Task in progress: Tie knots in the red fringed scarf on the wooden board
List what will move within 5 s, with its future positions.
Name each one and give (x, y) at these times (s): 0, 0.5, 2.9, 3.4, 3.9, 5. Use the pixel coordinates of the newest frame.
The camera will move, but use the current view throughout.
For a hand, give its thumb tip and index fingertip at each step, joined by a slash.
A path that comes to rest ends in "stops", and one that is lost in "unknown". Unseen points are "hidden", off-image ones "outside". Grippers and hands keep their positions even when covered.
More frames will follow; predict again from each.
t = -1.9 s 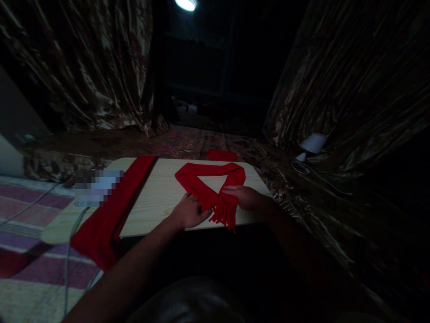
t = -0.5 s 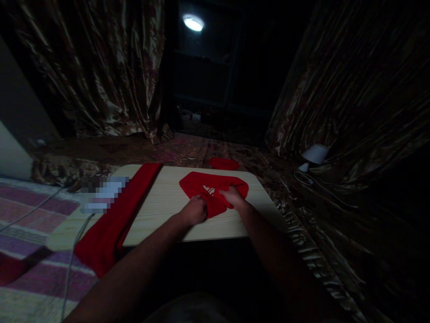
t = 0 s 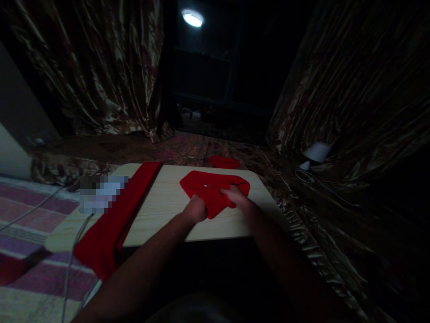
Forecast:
red fringed scarf: (215, 192) (208, 190) (211, 190) (210, 198) (207, 201) (206, 201)
left hand: (212, 208)/(218, 198) (216, 205)/(215, 185) unknown

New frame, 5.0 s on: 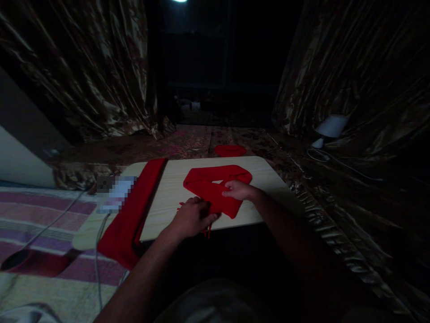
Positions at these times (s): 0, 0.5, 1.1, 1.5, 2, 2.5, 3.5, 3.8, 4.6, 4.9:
left hand: (216, 216)/(208, 216) (141, 176)/(132, 173) (143, 181)/(117, 178) (144, 173)/(123, 170) (220, 213)/(219, 203) (212, 214)/(214, 210) (214, 217)/(219, 206) (213, 217)/(220, 205) (203, 198)/(206, 190) (207, 188)/(212, 184)
right hand: (222, 195)/(224, 196) (221, 195)/(225, 195) (221, 194)/(225, 195) (221, 195)/(226, 195) (223, 192)/(227, 191) (222, 192)/(224, 194) (198, 183)/(194, 183) (197, 174)/(196, 175) (234, 184)/(232, 186) (238, 193)/(230, 193)

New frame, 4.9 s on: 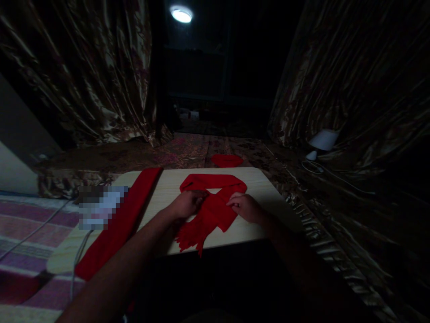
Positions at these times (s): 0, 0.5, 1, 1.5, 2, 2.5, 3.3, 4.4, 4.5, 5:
left hand: (202, 201)/(208, 196) (206, 201)/(209, 197) (208, 202)/(211, 197) (208, 202)/(210, 197) (208, 202)/(210, 197) (205, 201)/(209, 197) (207, 201)/(208, 196) (218, 232)/(217, 227) (221, 238)/(221, 230) (220, 254)/(224, 236)
right hand: (235, 206)/(227, 206) (231, 207)/(225, 208) (230, 210)/(223, 212) (229, 205)/(226, 209) (231, 211)/(226, 210) (226, 206)/(219, 206) (223, 200)/(225, 210) (220, 210)/(225, 208) (222, 212)/(224, 209) (223, 209)/(228, 209)

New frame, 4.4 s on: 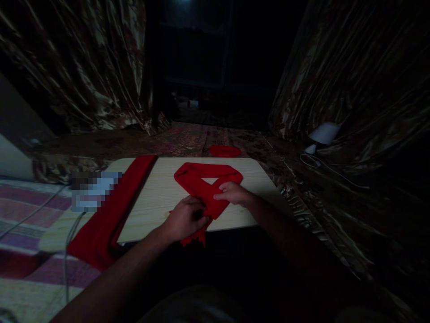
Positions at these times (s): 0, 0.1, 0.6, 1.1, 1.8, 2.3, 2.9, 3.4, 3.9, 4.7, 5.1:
left hand: (208, 218)/(209, 213) (211, 224)/(212, 217) (209, 239)/(215, 222) (214, 190)/(211, 182) (208, 185)/(202, 179) (201, 187)/(197, 178) (195, 184)/(196, 181) (193, 181)/(190, 176) (198, 172)/(191, 171) (196, 179)/(190, 167) (193, 179)/(186, 167)
right hand: (213, 198)/(218, 196) (214, 200)/(217, 197) (216, 198)/(220, 198) (230, 173)/(221, 169) (233, 171)/(234, 165) (238, 174)/(236, 166) (219, 183)/(220, 172) (222, 180)/(227, 171) (226, 178)/(230, 171) (224, 179)/(230, 169) unknown

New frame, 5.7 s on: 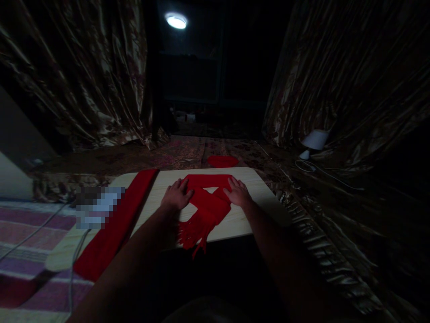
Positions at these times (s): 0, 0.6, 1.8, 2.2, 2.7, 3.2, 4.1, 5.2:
right hand: (224, 189)/(229, 178) (218, 188)/(215, 184) (198, 226)/(199, 225) (200, 235)/(201, 234) (206, 238)/(204, 235) (228, 184)/(226, 186) (233, 184)/(235, 181) (214, 184)/(214, 187)

